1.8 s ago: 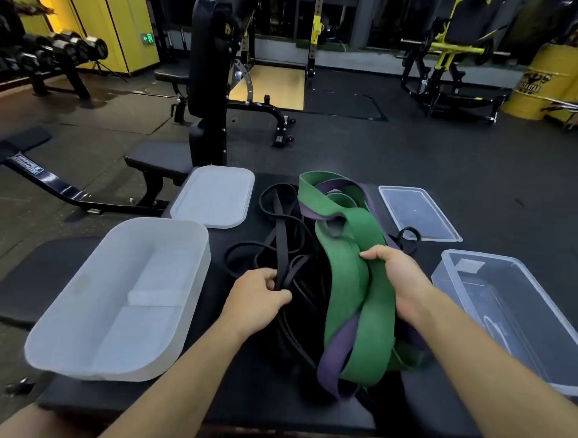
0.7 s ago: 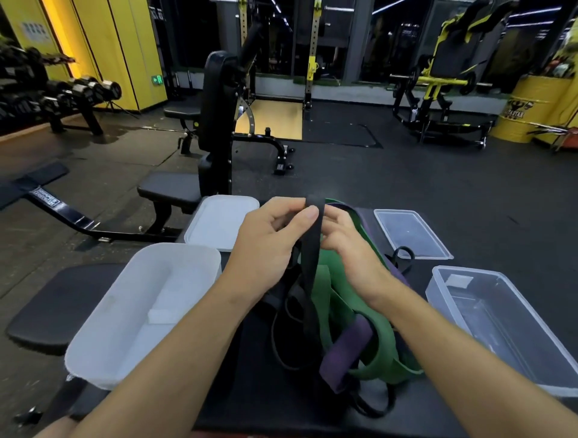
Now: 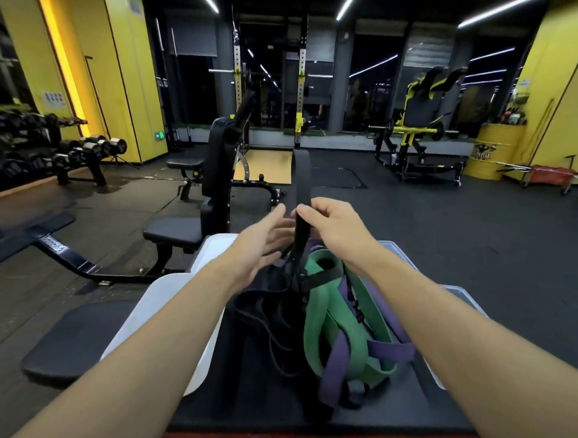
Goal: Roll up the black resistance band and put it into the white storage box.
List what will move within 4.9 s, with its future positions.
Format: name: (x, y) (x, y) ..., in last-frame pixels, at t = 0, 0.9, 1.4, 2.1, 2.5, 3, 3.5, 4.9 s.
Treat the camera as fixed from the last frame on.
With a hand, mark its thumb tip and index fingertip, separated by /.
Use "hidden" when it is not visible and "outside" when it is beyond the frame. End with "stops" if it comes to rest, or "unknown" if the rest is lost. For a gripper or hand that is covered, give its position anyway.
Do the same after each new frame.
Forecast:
wide black resistance band: (302, 212) (296, 195) (315, 180) (312, 204) (314, 185) (322, 210) (332, 208) (275, 195)
left hand: (283, 206)/(300, 221) (301, 178)/(301, 189) (280, 157)/(288, 163) (292, 220)/(299, 219) (281, 180)/(303, 158) (311, 190)/(322, 188) (332, 206)/(329, 198) (277, 169)/(286, 183)
right hand: (296, 203)/(295, 220) (305, 221)/(303, 178) (303, 196)/(310, 206) (320, 185)/(323, 189) (333, 177)/(330, 180) (330, 207)/(330, 218) (326, 193)/(314, 207) (317, 232)/(324, 245)

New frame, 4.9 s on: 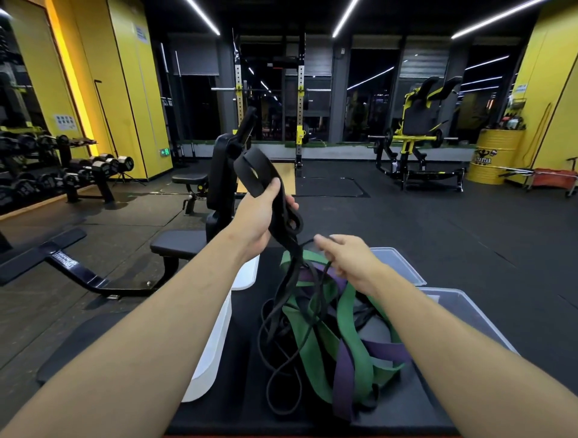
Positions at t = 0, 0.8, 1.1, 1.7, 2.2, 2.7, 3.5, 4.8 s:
wide black resistance band: (275, 206) (244, 190) (258, 182) (253, 201) (289, 208) (272, 197) (255, 198) (299, 195)
thin black resistance band: (312, 284) (313, 264) hidden hidden hidden hidden hidden hidden
left hand: (277, 182)/(285, 194) (243, 175)/(251, 187) (252, 162)/(271, 171) (252, 185)/(251, 189) (321, 234)/(310, 209) (290, 198)/(292, 206) (275, 207)/(270, 208) (314, 204)/(316, 201)
right hand: (316, 240)/(323, 251) (343, 253)/(354, 250) (289, 278)/(284, 241) (329, 204)/(312, 200) (301, 177)/(303, 172) (325, 237)/(324, 215) (338, 198)/(334, 211) (313, 278)/(306, 272)

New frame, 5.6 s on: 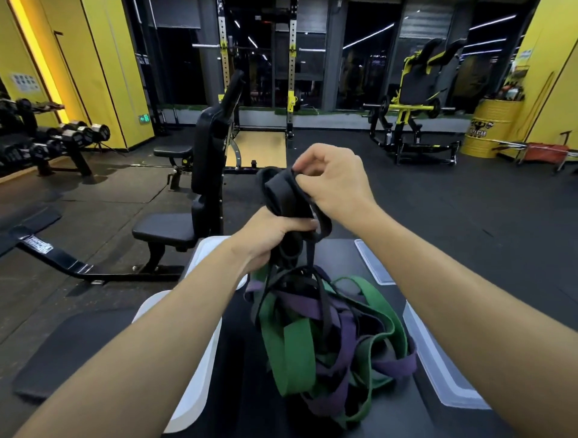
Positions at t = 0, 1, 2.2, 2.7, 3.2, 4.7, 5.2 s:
wide black resistance band: (291, 206) (246, 203) (261, 117) (269, 180) (307, 206) (258, 179) (263, 186)
thin black resistance band: hidden hidden hidden hidden hidden (354, 234) (317, 235)
left hand: (316, 229)/(314, 215) (262, 222)/(263, 216) (267, 96)/(276, 109) (287, 197)/(285, 198) (328, 223)/(326, 215) (266, 180)/(264, 178) (271, 186)/(269, 184)
right hand: (304, 179)/(296, 172) (328, 208)/(333, 229) (330, 261)/(345, 250) (372, 161)/(364, 182) (321, 206)/(317, 196) (326, 174)/(335, 175) (327, 256)/(327, 246)

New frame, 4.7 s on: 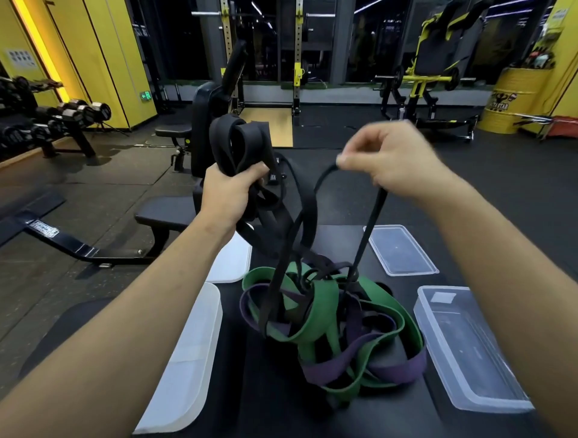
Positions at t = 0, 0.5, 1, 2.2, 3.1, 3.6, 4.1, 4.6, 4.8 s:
wide black resistance band: (256, 167) (262, 175) (253, 165) (208, 172) (268, 166) (219, 189) (251, 196) (249, 214) (241, 209)
thin black resistance band: (366, 230) (324, 229) hidden hidden hidden hidden hidden hidden hidden
left hand: (265, 168)/(263, 166) (271, 174)/(269, 172) (260, 167)/(260, 168) (222, 171)/(218, 180) (277, 165)/(274, 166) (235, 186)/(226, 193) (261, 201)/(255, 210) (254, 216)/(248, 226) (246, 207)/(237, 217)
right hand: (335, 160)/(345, 162) (334, 251)/(334, 240) (293, 277)/(298, 259) (360, 244)/(369, 259) (277, 276)/(288, 265) (311, 234)/(311, 236) (306, 232)/(300, 223) (329, 206)/(349, 186) (344, 240)/(336, 217)

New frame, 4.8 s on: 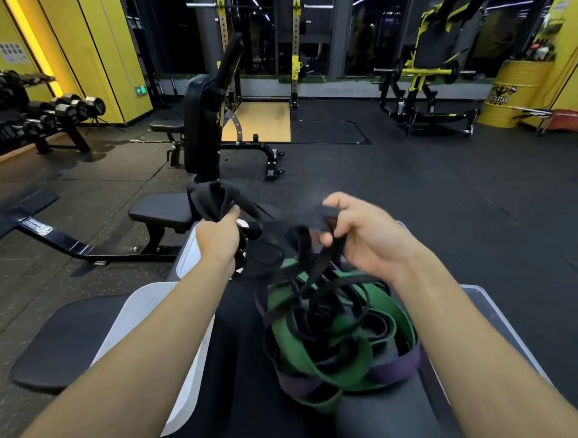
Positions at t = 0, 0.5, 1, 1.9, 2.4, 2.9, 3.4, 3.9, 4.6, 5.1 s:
wide black resistance band: (230, 206) (240, 207) (264, 249) (289, 250) (295, 254) (262, 266) (267, 253) (264, 262) stops
thin black resistance band: hidden hidden hidden hidden hidden (348, 275) (338, 244) (351, 222) (343, 285) (330, 251)
left hand: (237, 204)/(228, 215) (250, 205)/(246, 216) (275, 239)/(294, 250) (302, 254)/(304, 250) (314, 271)/(316, 266) (274, 256)/(283, 264) (280, 235)/(289, 245) (281, 249)/(288, 257) stops
right hand: (337, 239)/(329, 214) (303, 259)/(308, 269) (314, 229)/(307, 240) (321, 238)/(311, 272) (307, 258)/(302, 267) (315, 248)/(311, 260) (335, 184)/(311, 212) (333, 173)/(344, 205) (318, 273)/(316, 267) (306, 202)/(295, 217)

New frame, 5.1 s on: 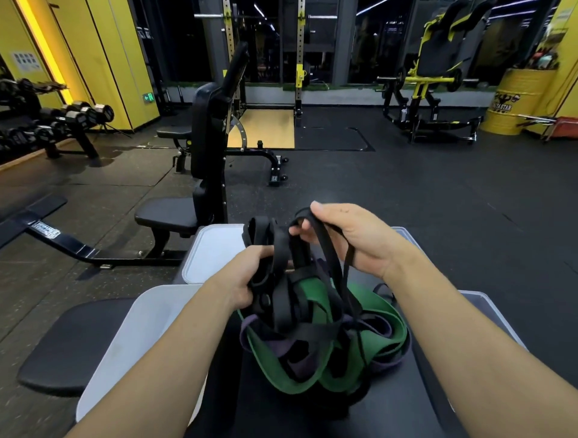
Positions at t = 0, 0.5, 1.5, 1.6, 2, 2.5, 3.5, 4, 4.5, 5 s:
wide black resistance band: (271, 265) (255, 277) (284, 278) (279, 278) (253, 275) (262, 281) (268, 256) (245, 241) (237, 246) (244, 261)
tangle of green and purple resistance bands: (325, 341) (325, 341) (325, 341) (325, 341) (325, 341) (325, 341) (325, 341) (313, 362) (313, 347) (311, 347)
thin black resistance band: (334, 255) (336, 236) (341, 321) (336, 321) (339, 273) (368, 267) (344, 322) (364, 378) stops
left hand: (285, 254)/(297, 262) (265, 267)/(276, 277) (295, 269)/(303, 268) (293, 267)/(303, 267) (266, 261)/(282, 269) (274, 268)/(291, 276) (280, 233)/(301, 241) (257, 216)/(267, 229) (253, 225)/(274, 232) (262, 242)/(284, 249)
right hand: (310, 207)/(300, 222) (321, 196)/(309, 208) (311, 233)/(308, 276) (296, 253)/(300, 278) (309, 240)/(302, 243) (330, 168)/(354, 194) (328, 252)/(345, 241) (284, 351)/(303, 291) (265, 383)/(270, 312) (249, 363)/(273, 310)

